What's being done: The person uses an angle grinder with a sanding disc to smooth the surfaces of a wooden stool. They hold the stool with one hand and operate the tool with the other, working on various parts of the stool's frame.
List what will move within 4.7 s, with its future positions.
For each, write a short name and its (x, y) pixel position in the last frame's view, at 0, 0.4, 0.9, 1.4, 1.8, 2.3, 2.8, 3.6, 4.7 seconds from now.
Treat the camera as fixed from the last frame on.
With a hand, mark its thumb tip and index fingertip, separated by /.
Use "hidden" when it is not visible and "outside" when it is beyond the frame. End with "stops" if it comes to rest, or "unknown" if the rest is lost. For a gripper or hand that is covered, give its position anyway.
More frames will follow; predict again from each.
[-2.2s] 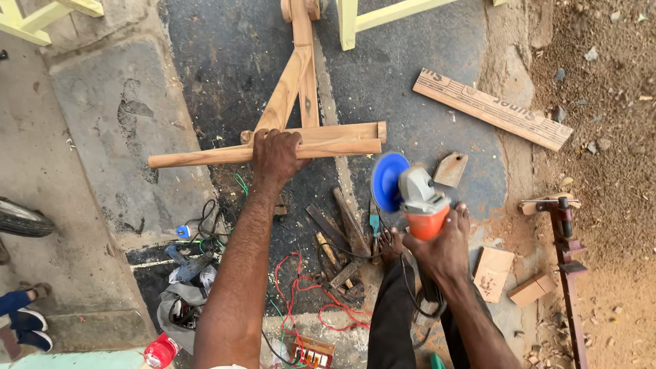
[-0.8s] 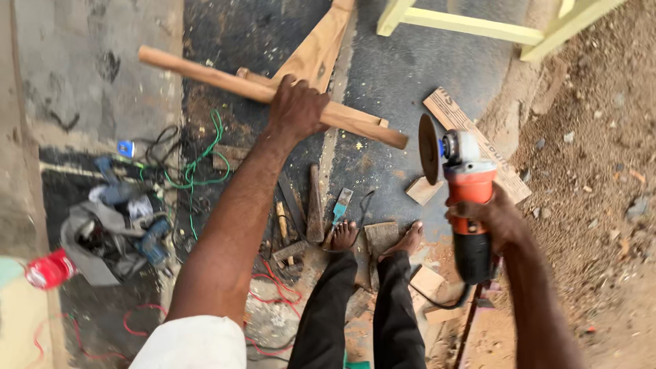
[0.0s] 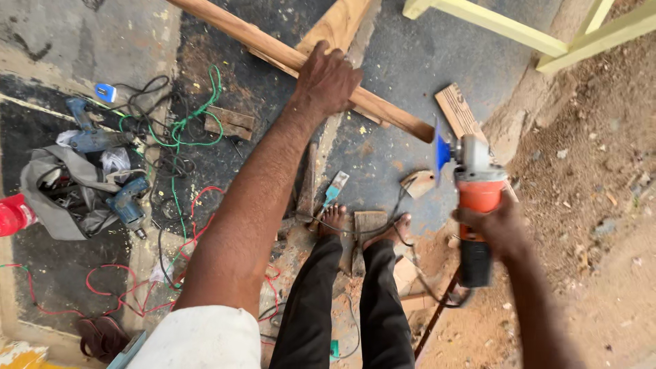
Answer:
unpainted wooden stool frame: (313, 49) (316, 60) (317, 78) (324, 96) (324, 103) (322, 112) (324, 116) (327, 142) (324, 136)
orange angle grinder with blue sanding disc: (479, 197) (454, 229) (392, 249) (373, 246) (381, 247) (373, 254) (358, 256) (347, 254) (379, 266)
left hand: (353, 104)/(351, 78) (353, 121)/(347, 96) (340, 143)/(339, 118) (338, 153)/(334, 131) (334, 161)/(329, 139) (326, 168)/(320, 148) (317, 175)/(314, 152) (314, 193)/(315, 174) (310, 194)/(314, 173)
right hand: (456, 215)/(468, 201) (428, 238)/(449, 225) (367, 255)/(403, 247) (353, 245)/(388, 246) (362, 244)/(395, 245) (355, 256)/(370, 245) (338, 258)/(350, 250) (331, 255)/(344, 250) (364, 278)/(365, 263)

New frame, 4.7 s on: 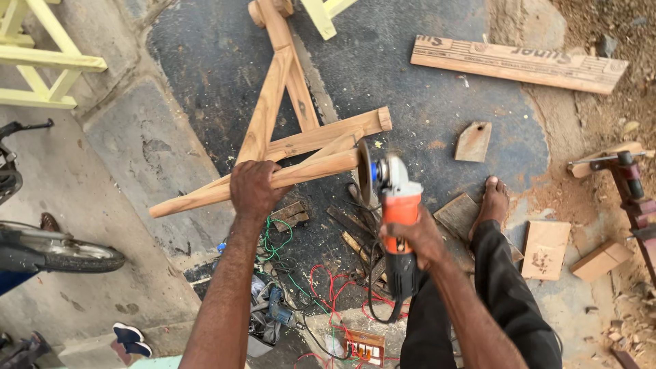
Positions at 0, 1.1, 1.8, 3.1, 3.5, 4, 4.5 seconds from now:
unpainted wooden stool frame: (258, 138) (238, 123) (236, 113) (232, 112) (231, 107) stops
orange angle grinder with blue sanding disc: (400, 208) (419, 147) (416, 131) (420, 103) (415, 115) (411, 118) (402, 137)
left hand: (292, 188)/(277, 170) (275, 172)/(258, 155) (268, 167)/(257, 147) (271, 156)/(258, 138) (273, 153)/(258, 135) (271, 149)/(257, 132) (273, 144)/(255, 128)
right hand: (385, 229)/(386, 214) (416, 174)/(415, 145) (420, 161)/(417, 122) (430, 135)/(420, 107) (422, 143)/(420, 111) (419, 149)/(420, 120) (408, 166)/(415, 123)

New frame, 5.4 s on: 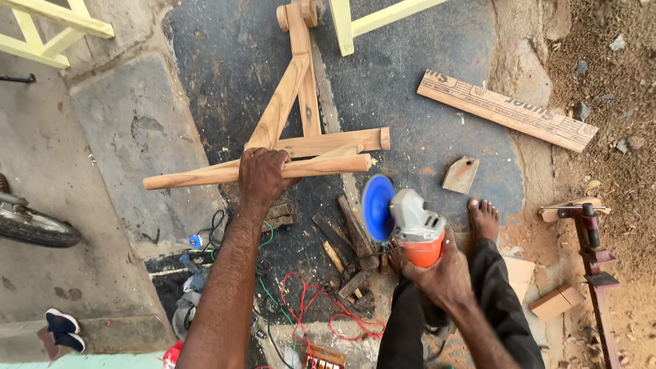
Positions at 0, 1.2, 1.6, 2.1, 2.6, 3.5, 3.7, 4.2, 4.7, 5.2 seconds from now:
unpainted wooden stool frame: (269, 131) (273, 135) (273, 135) (275, 135) (276, 135) (275, 133) (275, 132) (272, 131) (305, 156) (292, 184)
orange angle grinder with blue sanding disc: (419, 238) (394, 235) (386, 234) (379, 230) (371, 232) (375, 230) (372, 224) (449, 252) (553, 279) (576, 272)
left hand: (302, 176)/(286, 161) (299, 179)/(284, 165) (295, 182)/(282, 167) (291, 186)/(279, 169) (291, 186)/(278, 169) (287, 186)/(276, 168) (286, 185)/(277, 167) (290, 184)/(284, 163) (300, 193)/(277, 187) (250, 134)/(249, 144)
right hand: (404, 252)/(433, 214) (377, 249)/(405, 229) (370, 243)/(394, 230) (361, 238)/(387, 222) (355, 241)/(374, 225) (357, 239)/(375, 224) (354, 233)/(374, 218) (435, 263)/(435, 250) (536, 296)/(534, 273) (559, 291)/(556, 265)

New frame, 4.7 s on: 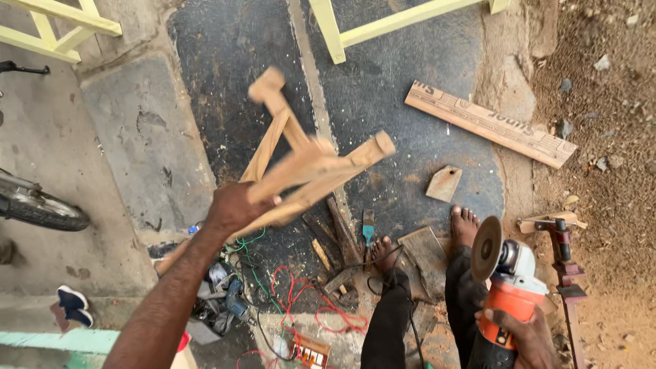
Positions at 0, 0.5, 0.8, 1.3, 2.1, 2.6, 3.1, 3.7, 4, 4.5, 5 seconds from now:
unpainted wooden stool frame: (287, 169) (274, 194) (273, 154) (282, 123) (295, 131) (293, 131) (296, 131) (293, 130) (286, 122) (286, 123) (281, 121)
orange angle grinder with blue sanding disc: (510, 299) (529, 295) (500, 289) (440, 240) (411, 239) (402, 237) (410, 236) (411, 242) (395, 247) (380, 244) (385, 234)
left hand: (280, 205)/(261, 197) (235, 148)/(236, 155) (229, 90)/(232, 100) (297, 119)/(266, 119) (288, 128)/(261, 132) (289, 129)/(261, 131) (287, 128)/(265, 130) (291, 128)/(266, 129) (292, 123)/(268, 125) stops
right hand: (492, 314)/(496, 291) (510, 312)/(514, 286) (478, 306)/(485, 281) (420, 261)/(429, 239) (400, 259)/(406, 239) (391, 259)/(397, 237) (397, 253)/(404, 238) (396, 259)/(406, 245) (380, 261)/(408, 238) (365, 256)/(393, 239) (370, 245)/(402, 230)

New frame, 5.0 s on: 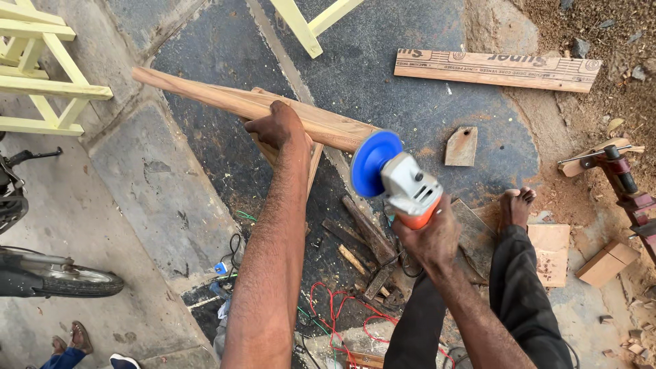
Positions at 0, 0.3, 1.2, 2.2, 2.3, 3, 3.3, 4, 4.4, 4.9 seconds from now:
unpainted wooden stool frame: (269, 111) (271, 110) (285, 131) (279, 124) stops
orange angle grinder with blue sanding disc: (413, 200) (418, 227) (446, 149) (406, 141) (407, 144) (408, 152) (399, 139) (391, 145) (388, 138) (416, 138)
left hand: (275, 108)/(252, 120) (274, 103)/(245, 119) (286, 74)/(288, 83) (275, 60)/(281, 68) (276, 60)/(282, 68) (273, 62)/(279, 72) (272, 61)/(278, 71) (267, 65)/(274, 70) stops
right hand: (399, 217)/(431, 191) (402, 238)/(431, 216) (422, 161)/(456, 138) (387, 142)/(419, 134) (387, 147)/(416, 137) (386, 152)/(412, 144) (379, 139)/(410, 133) (373, 146)/(403, 138) (370, 139)/(397, 128) (393, 154)/(422, 131)

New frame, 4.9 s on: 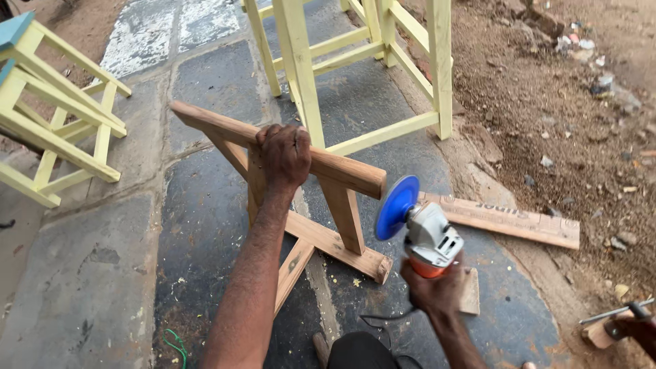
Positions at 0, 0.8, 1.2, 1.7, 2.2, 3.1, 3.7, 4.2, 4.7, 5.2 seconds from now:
orange angle grinder with blue sanding disc: (432, 246) (438, 241) (438, 232) (431, 250) (409, 253) (375, 269) (370, 280) (374, 283) (385, 281) (436, 226)
left hand: (302, 130)/(303, 143) (304, 127)/(305, 141) (303, 129)/(302, 144) (299, 130)/(299, 147) (298, 128)/(297, 146) (304, 123)/(305, 138) (303, 125)/(305, 141) (297, 130)/(297, 145) (290, 133)/(292, 149) (289, 131)/(289, 147)
right hand: (405, 262)/(437, 239) (429, 265)/(461, 231) (423, 260)/(445, 222) (415, 275)/(436, 242) (391, 269)/(393, 249) (356, 278)/(357, 265) (349, 287)/(350, 274) (352, 295)/(356, 276) (363, 294)/(366, 273) (421, 252)/(423, 233)

